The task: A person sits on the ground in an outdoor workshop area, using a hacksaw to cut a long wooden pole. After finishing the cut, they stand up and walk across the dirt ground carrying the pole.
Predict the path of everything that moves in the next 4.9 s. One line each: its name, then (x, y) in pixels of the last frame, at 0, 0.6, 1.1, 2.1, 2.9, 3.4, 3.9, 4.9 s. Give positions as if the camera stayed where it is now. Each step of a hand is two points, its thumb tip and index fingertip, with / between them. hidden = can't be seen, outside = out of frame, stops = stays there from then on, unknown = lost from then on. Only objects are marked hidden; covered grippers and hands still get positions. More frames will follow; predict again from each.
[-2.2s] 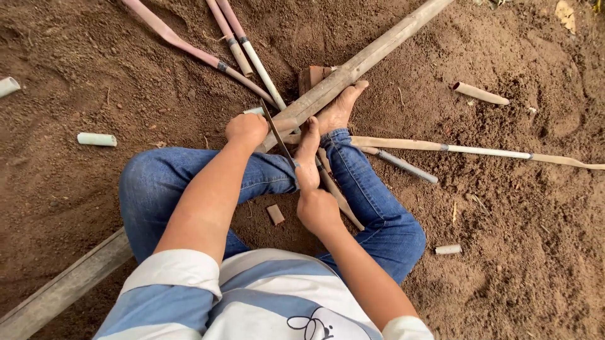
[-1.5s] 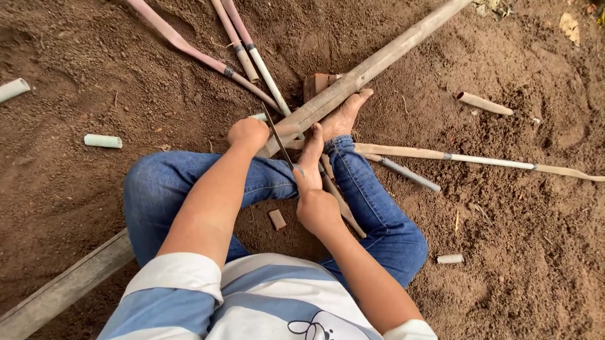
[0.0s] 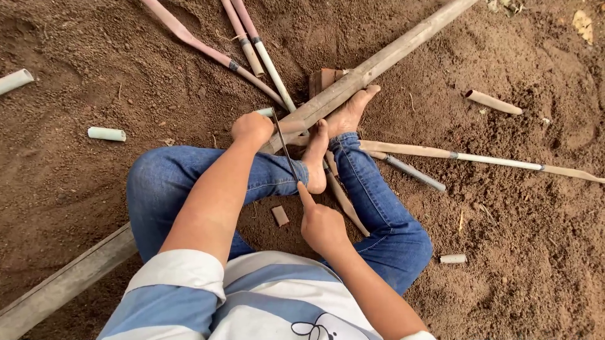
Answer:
hand saw with narrow metal blade: (288, 157) (287, 156) (289, 148) (301, 155) (293, 151) (292, 150) (291, 150) (287, 147)
right hand: (310, 209)/(302, 183) (310, 204)/(301, 177) (310, 201)/(307, 177) (314, 200)/(314, 178) (311, 205)/(311, 181) (311, 204)/(309, 180) (309, 203)/(307, 178) (304, 197)/(302, 172)

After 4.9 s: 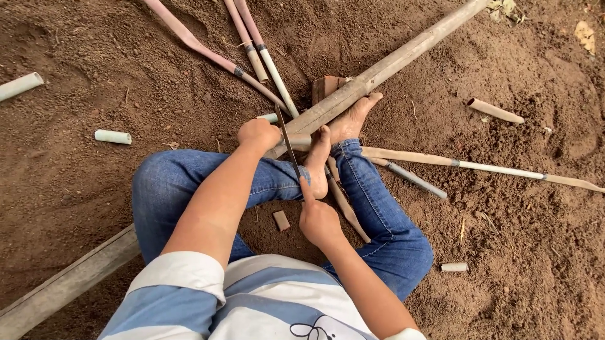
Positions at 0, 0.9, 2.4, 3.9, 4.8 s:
hand saw with narrow metal blade: (291, 153) (295, 163) (287, 142) (302, 159) (307, 167)
right hand: (307, 203)/(305, 178) (313, 219)/(309, 192) (303, 195)/(303, 169) (310, 210)/(316, 181) (312, 224)/(321, 194)

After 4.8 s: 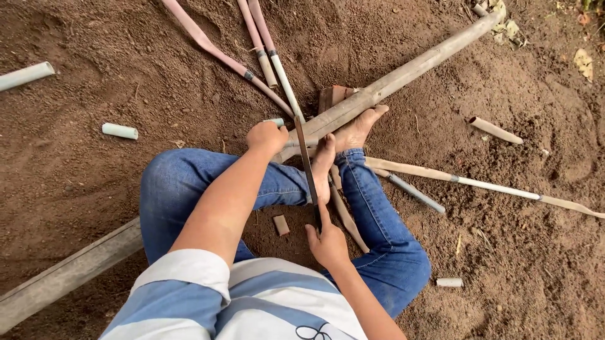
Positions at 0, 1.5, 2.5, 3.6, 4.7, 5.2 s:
hand saw with narrow metal blade: (308, 170) (305, 165) (295, 161) (292, 159) (290, 154) (289, 147)
left hand: (286, 127)/(276, 137) (281, 139)/(274, 134) (270, 125)/(265, 141) (270, 128)/(263, 145) (270, 125)/(264, 141) (270, 125)/(263, 140)
right hand: (311, 227)/(321, 198) (313, 220)/(318, 191) (310, 217)/(311, 192) (311, 216)/(309, 190) (309, 212)/(307, 186) (305, 201)/(303, 175)

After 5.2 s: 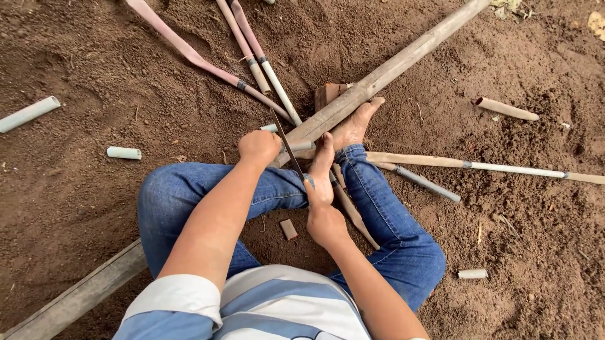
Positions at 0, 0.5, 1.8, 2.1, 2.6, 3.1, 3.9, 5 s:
hand saw with narrow metal blade: (292, 155) (288, 151) (299, 167) (300, 172) (299, 174) (303, 174) (299, 152) (303, 163)
left hand: (272, 135)/(267, 151) (271, 136)/(268, 153) (277, 136)/(271, 152) (276, 135)/(270, 152) (276, 134)/(270, 155) (279, 136)/(274, 152) (283, 134)/(280, 144) (280, 143)/(279, 154)
right hand: (314, 207)/(309, 181) (308, 202)/(304, 175) (322, 222)/(319, 196) (325, 227)/(320, 200) (324, 231)/(319, 203) (327, 230)/(320, 201) (320, 204)/(316, 174) (325, 207)/(316, 180)

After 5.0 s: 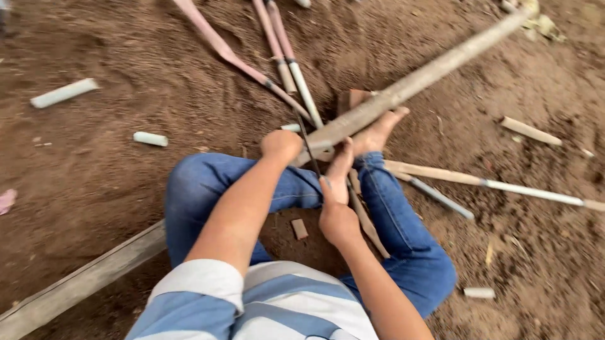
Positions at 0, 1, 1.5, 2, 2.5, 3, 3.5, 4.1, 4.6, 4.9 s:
hand saw with narrow metal blade: (313, 159) (304, 144) (303, 145) (320, 167) (320, 173) (316, 172) (335, 144) (314, 165) (318, 152) (320, 160)
left hand: (292, 136)/(289, 148) (288, 130)/(284, 146) (288, 131)/(285, 150) (290, 128)/(286, 146) (304, 143)/(298, 136) (296, 143)/(287, 151) (299, 147)/(286, 137) (302, 149)/(287, 134) (309, 152)/(289, 140) (296, 143)/(293, 133)
right hand: (330, 205)/(325, 178) (322, 193)/(318, 167) (321, 193)/(317, 168) (332, 233)/(336, 206) (332, 231)/(337, 204) (333, 230)/(332, 204) (340, 216)/(349, 190) (333, 213)/(333, 194) (332, 213)/(334, 188) (333, 218)/(334, 193)

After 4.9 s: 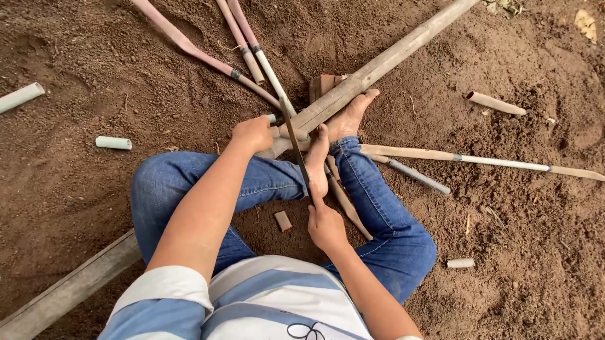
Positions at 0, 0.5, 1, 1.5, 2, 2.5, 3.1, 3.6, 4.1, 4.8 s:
hand saw with narrow metal blade: (297, 151) (289, 150) (288, 151) (286, 150) (285, 150) (281, 146) (284, 148) (284, 149) (282, 151) (285, 160)
left hand: (271, 136)/(268, 127) (272, 127)/(265, 133) (273, 123)/(263, 137) (265, 123)/(258, 139) stops
right hand: (315, 207)/(314, 183) (310, 202)/(305, 178) (308, 204)/(305, 179) (310, 199)/(302, 172) (309, 199)/(301, 170) (306, 201)/(300, 175) (306, 196)/(301, 171) (307, 197)/(301, 171) (306, 199)/(300, 173) (308, 207)/(300, 179)

